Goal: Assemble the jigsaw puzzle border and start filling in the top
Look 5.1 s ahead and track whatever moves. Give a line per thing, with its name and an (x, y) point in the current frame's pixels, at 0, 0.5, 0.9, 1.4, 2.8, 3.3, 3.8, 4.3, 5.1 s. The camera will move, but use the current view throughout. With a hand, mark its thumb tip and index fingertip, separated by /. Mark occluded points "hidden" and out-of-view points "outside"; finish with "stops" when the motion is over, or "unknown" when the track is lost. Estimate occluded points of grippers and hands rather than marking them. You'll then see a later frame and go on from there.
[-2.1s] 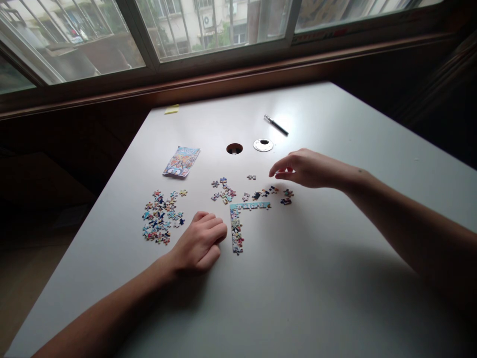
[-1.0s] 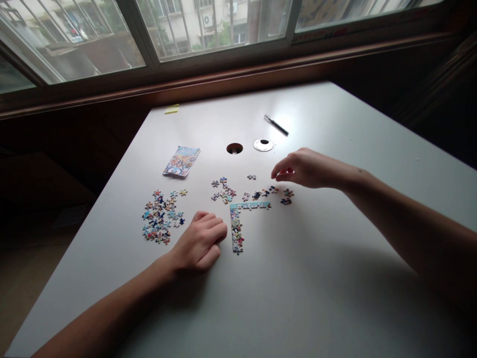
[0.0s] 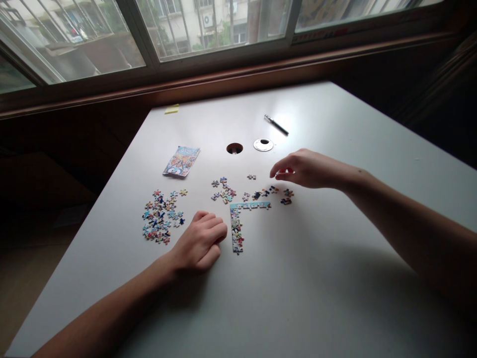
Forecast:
purple and white jigsaw piece: (215, 197) (215, 197) (218, 209) (222, 226) (241, 256) stops
left hand: (216, 248)/(215, 244) (216, 249)/(215, 245) (218, 223)/(222, 200) (215, 226)/(220, 225) (237, 258)/(236, 256) (232, 263)/(234, 263) (232, 262)/(237, 262) (237, 255)/(239, 226) (220, 239)/(221, 243)
right hand: (278, 178)/(272, 180) (279, 179)/(274, 181) (283, 173)/(275, 172) (289, 178)/(281, 174) (267, 267)/(245, 260) (268, 265)/(245, 257) (269, 265)/(243, 258) (274, 218)/(267, 211) (271, 241)/(270, 246)

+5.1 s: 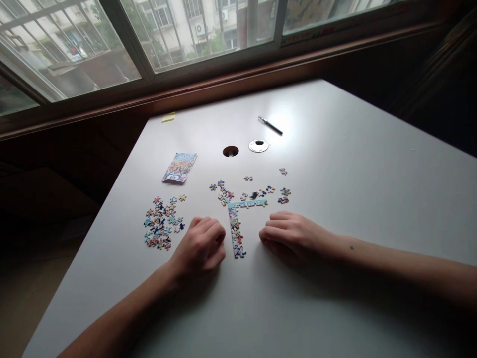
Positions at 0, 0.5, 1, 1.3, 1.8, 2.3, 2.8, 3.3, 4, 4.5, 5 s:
left hand: (219, 242)/(221, 246) (218, 245)/(218, 247) (212, 253)/(210, 251) (210, 253)/(208, 251) (213, 251)/(213, 251) (214, 251)/(213, 250) (215, 251)/(213, 250) (214, 252)/(213, 250) (218, 228)/(226, 204) (217, 222)/(220, 208) (228, 194)/(233, 194)

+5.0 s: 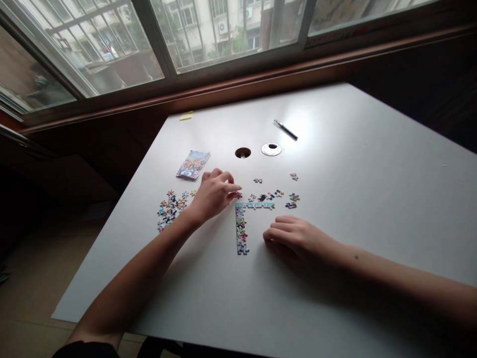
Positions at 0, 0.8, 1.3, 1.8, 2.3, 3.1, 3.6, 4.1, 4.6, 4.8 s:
blue and purple jigsaw edge piece: (231, 183) (231, 183) (231, 183) (232, 182) (224, 185) (222, 183) (233, 233) (240, 248) (243, 256) (244, 255)
left hand: (237, 193)/(241, 194) (227, 211)/(228, 203) (230, 188)/(234, 187) (227, 184)/(234, 180) (223, 181)/(227, 180) (224, 184)/(224, 183) (234, 237)/(237, 230) (234, 249)/(242, 250) (239, 261)/(246, 263) (240, 261)/(246, 262)
right hand: (274, 242)/(273, 247) (273, 243)/(272, 247) (274, 243)/(273, 247) (273, 241)/(272, 247) (274, 242)/(273, 247) (272, 242)/(272, 247) (274, 249)/(262, 247) (275, 275)/(245, 252) stops

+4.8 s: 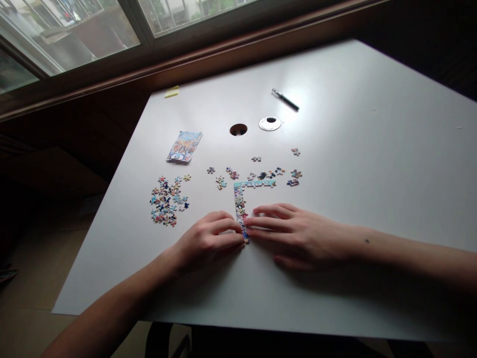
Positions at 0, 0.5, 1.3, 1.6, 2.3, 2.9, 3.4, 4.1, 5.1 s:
left hand: (242, 244)/(247, 245) (241, 242)/(247, 242) (243, 248)/(250, 242) (243, 248)/(250, 243) (221, 211)/(228, 191) (223, 203)/(229, 183) unknown

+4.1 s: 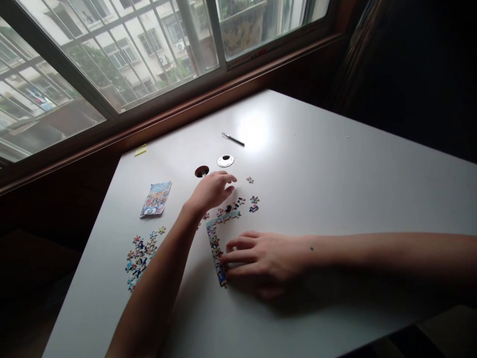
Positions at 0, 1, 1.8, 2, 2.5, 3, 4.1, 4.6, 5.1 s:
dark blue and red jigsaw piece: (253, 209) (254, 210) (196, 202) (204, 213) (210, 201) (211, 205) (215, 203) stops
left hand: (234, 188)/(239, 184) (256, 209)/(255, 209) (199, 204)/(201, 204) (202, 209)/(201, 209) (208, 202)/(213, 199) (207, 204)/(204, 203) (193, 205)/(196, 206) (203, 213)/(206, 209) (199, 217)/(201, 215)

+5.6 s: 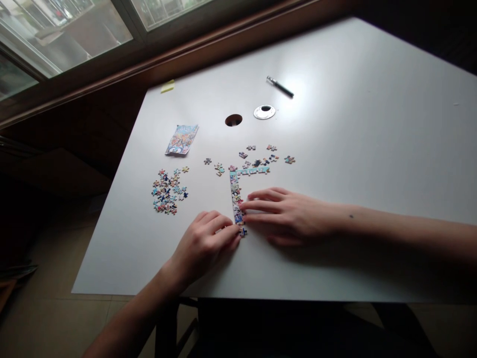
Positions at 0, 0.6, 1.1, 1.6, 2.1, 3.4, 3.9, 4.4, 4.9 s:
navy and white jigsaw piece: (274, 158) (274, 158) (274, 158) (274, 158) (274, 158) (274, 158) (279, 160) (280, 159) (269, 191)
left hand: (236, 237)/(240, 234) (236, 237)/(246, 230) (240, 229)/(243, 232) (235, 229)/(246, 227) stops
right hand: (270, 237)/(244, 223) (271, 237)/(244, 221) (272, 240)/(244, 220) (270, 237)/(244, 218) (271, 237)/(242, 217) (297, 148)/(288, 145) (283, 160)/(281, 159) (286, 157)/(278, 156) (274, 189)/(270, 188)

